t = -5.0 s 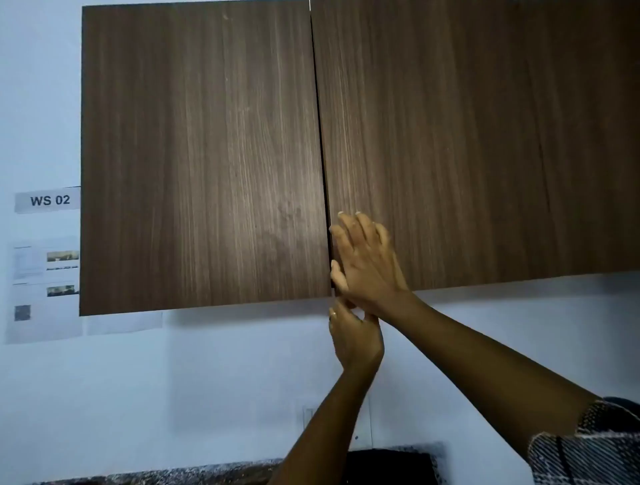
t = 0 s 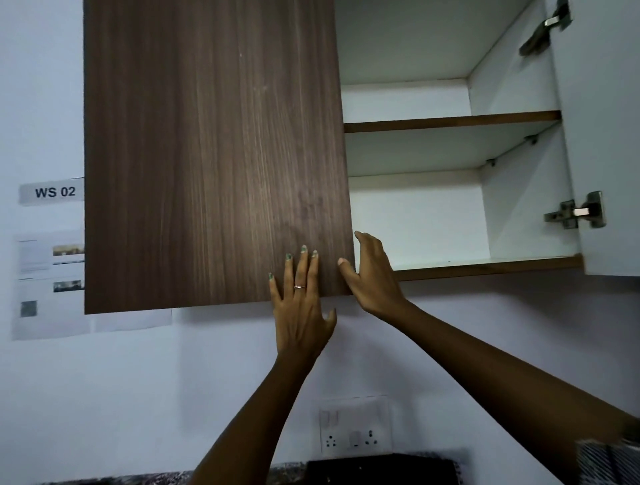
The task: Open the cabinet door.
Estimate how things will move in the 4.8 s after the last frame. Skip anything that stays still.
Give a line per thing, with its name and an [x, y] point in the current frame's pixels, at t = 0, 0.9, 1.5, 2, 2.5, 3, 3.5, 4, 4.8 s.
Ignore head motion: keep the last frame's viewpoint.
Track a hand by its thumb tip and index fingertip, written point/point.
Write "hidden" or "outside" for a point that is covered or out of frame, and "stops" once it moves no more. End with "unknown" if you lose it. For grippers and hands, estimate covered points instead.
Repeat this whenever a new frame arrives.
left wooden cabinet door: [215, 150] [217, 140] [199, 108] [9, 23] hidden hidden hidden hidden hidden
left hand: [334, 306]/[308, 253] [340, 289]/[318, 244] [322, 306]/[300, 246] [240, 327]/[170, 238] unknown
right hand: [341, 255]/[356, 228] [334, 259]/[356, 222] [321, 255]/[344, 208] [178, 264]/[233, 178] unknown

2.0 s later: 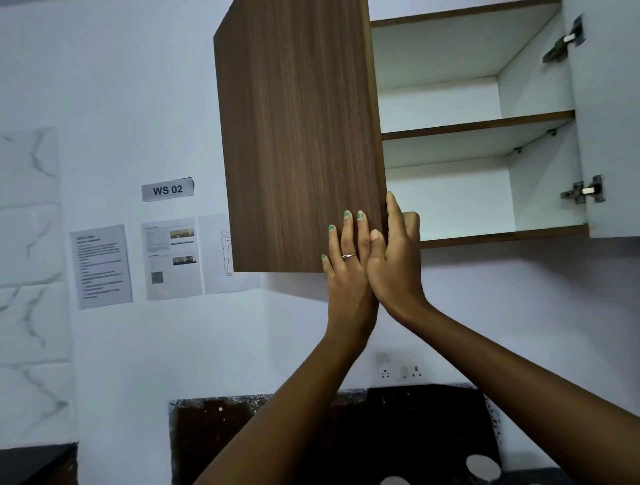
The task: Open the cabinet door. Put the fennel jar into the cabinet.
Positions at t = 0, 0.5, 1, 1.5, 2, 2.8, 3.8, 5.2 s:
left wooden cabinet door: [302, 128] [171, 113] [94, 110] [87, 118] [91, 151] stops
left hand: [386, 257]/[357, 216] [226, 275]/[182, 224] [83, 292]/[41, 238] [70, 300]/[74, 262] [121, 289]/[135, 257] [516, 433]/[520, 388] outside outside
right hand: [375, 225]/[393, 188] [180, 249]/[205, 186] [66, 293]/[74, 233] [73, 318]/[88, 264] [132, 306]/[138, 269] [525, 422]/[513, 411] outside outside

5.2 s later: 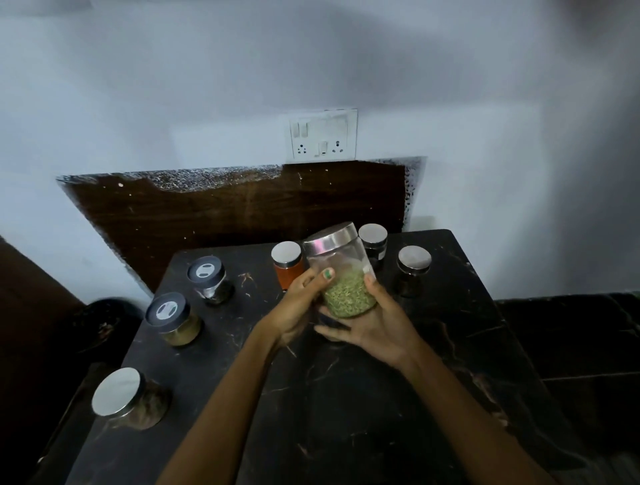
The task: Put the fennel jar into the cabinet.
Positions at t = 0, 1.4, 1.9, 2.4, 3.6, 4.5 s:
fennel jar with silver lid: [340, 271] [310, 261] [318, 233] [251, 185] outside outside
left hand: [340, 271]/[343, 266] [300, 245]/[318, 246] [299, 243]/[310, 229] [271, 240]/[250, 188] outside outside
right hand: [356, 277]/[332, 273] [328, 265]/[322, 248] [339, 240]/[326, 232] [266, 215]/[286, 174] outside outside

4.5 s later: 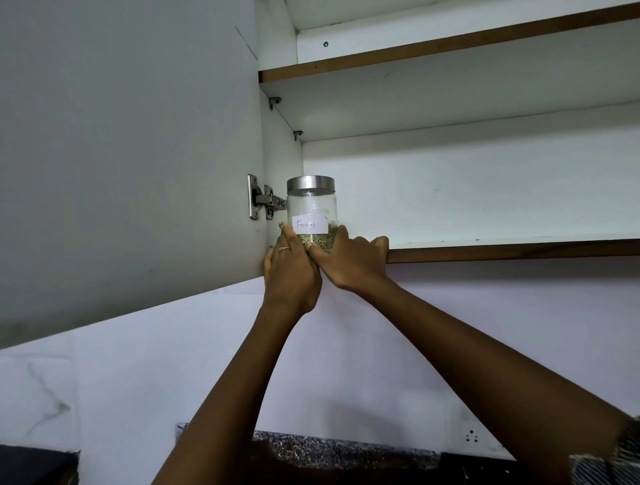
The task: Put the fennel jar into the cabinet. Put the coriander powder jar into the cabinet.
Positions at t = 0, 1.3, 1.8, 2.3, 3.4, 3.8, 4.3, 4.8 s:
left hand: [308, 254]/[279, 221] outside outside outside outside outside outside outside
right hand: [312, 238]/[338, 236] outside outside outside outside outside outside outside

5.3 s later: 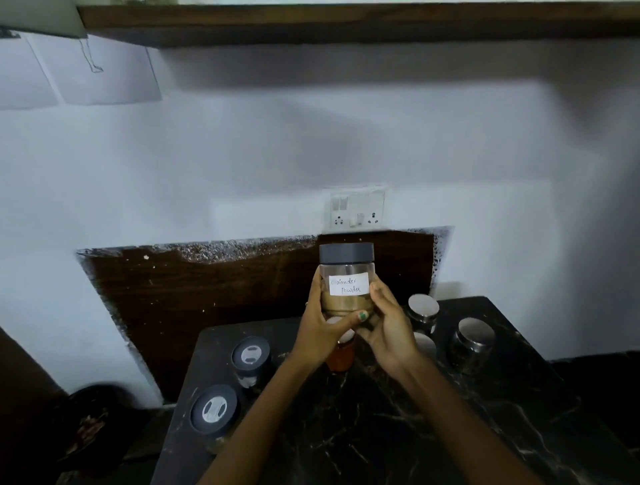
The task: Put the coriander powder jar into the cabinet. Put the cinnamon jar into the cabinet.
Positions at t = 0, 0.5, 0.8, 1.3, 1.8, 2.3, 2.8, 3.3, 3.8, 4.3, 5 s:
coriander powder jar with dark lid: [347, 279] [301, 92] outside outside outside outside outside stops
cinnamon jar with silver lid: [425, 347] [425, 347] [425, 347] [425, 347] [425, 347] [425, 347] [425, 347] [425, 347] [425, 347] [416, 350] [394, 304]
left hand: [359, 315]/[333, 266] [327, 145]/[273, 81] outside outside outside [216, 17]/outside [222, 23]/outside [312, 242]/[294, 207] [392, 365]/[373, 332] [420, 379]/[402, 345] [397, 315]/[381, 298]
right hand: [370, 287]/[363, 270] [324, 132]/[341, 84] outside outside outside outside [219, 4]/outside [343, 219]/[342, 191] [410, 344]/[432, 316] [411, 386]/[423, 350] [384, 333]/[398, 307]

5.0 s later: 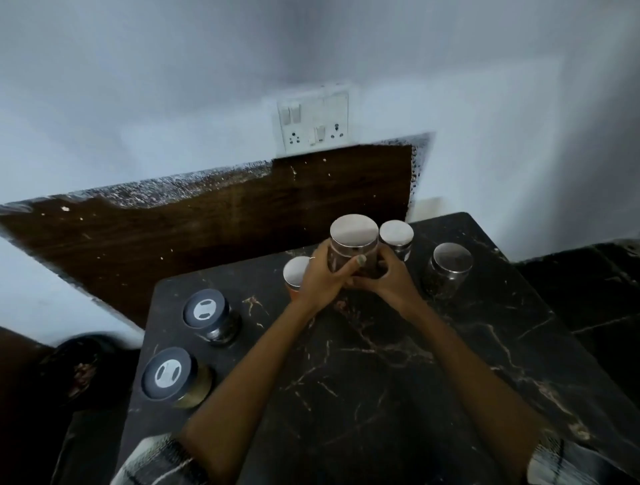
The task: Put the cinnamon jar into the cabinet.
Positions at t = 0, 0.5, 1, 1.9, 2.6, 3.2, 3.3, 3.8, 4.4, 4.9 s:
cinnamon jar with silver lid: [354, 247] [231, 159] [155, 142] [152, 102] [141, 73] hidden hidden hidden hidden hidden
left hand: [360, 258]/[342, 237] [261, 183]/[235, 148] [189, 152]/[190, 137] [168, 119]/[189, 97] [185, 154]/[134, 38] outside unknown
right hand: [346, 279]/[364, 245] [241, 210]/[278, 146] [207, 163]/[192, 154] [192, 145]/[237, 100] [203, 140]/[233, 55] outside unknown

